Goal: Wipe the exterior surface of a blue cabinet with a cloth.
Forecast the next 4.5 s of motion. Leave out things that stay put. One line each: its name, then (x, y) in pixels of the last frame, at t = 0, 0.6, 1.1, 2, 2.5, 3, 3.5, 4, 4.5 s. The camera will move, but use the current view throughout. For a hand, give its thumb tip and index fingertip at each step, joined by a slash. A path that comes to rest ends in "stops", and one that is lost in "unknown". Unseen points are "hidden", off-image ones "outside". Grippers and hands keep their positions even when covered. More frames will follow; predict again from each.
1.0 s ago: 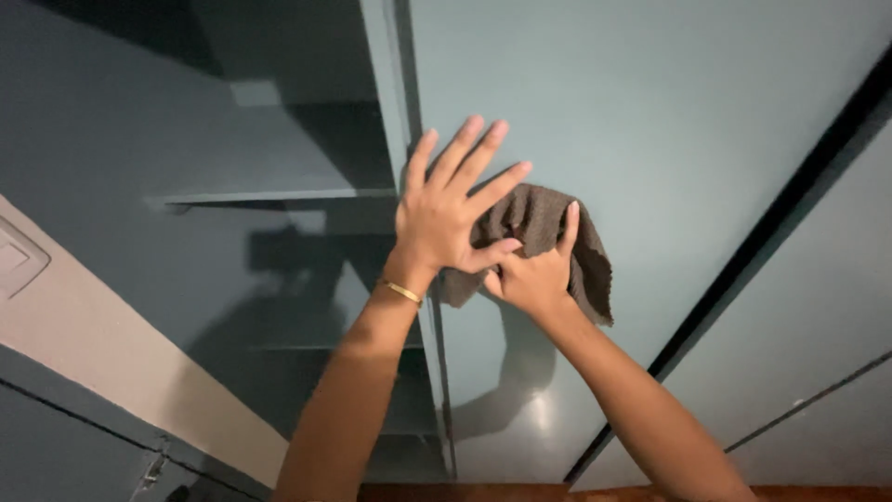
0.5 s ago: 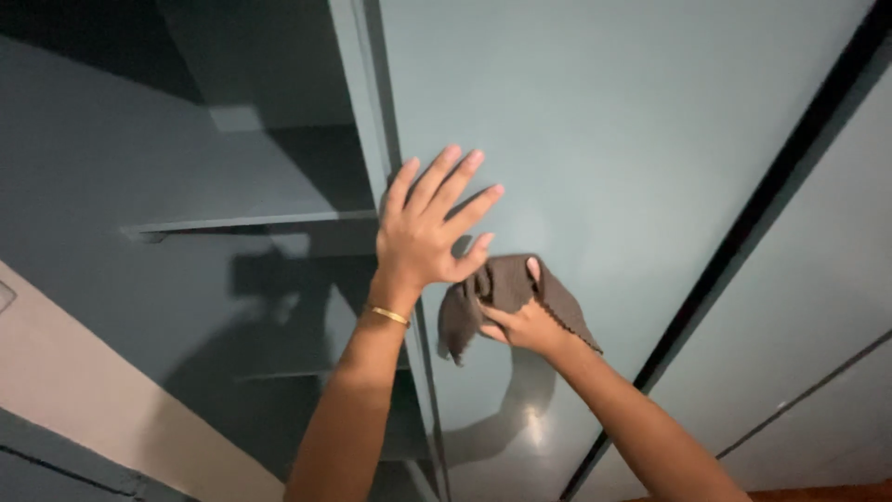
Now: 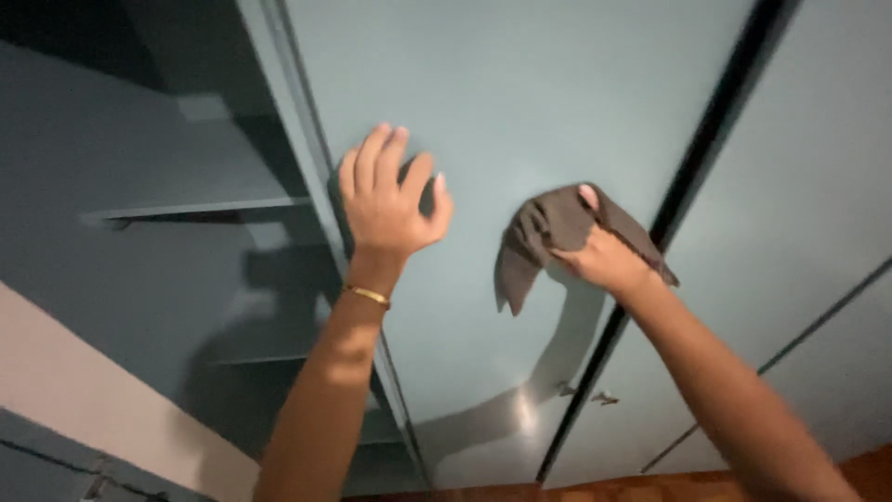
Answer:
brown cleaning cloth: (569, 234) (653, 122) (638, 114) (632, 81) (655, 78) (645, 72) (648, 69) (675, 82) (662, 137)
left hand: (441, 177)/(435, 153) (575, 155)/(597, 112) (574, 161)/(583, 90) (572, 176)/(584, 120) (586, 177)/(599, 124) (564, 160)/(571, 119) (462, 163)/(470, 121) (427, 168)/(429, 122) (486, 176)/(457, 115)
right hand: (542, 250)/(537, 247) (604, 154)/(615, 127) (582, 141)/(594, 100) (612, 51)/(620, 21) (660, 21)/(668, 29) (624, 43)/outside (638, 26)/outside (663, 82)/(684, 55) (638, 140)/(657, 122)

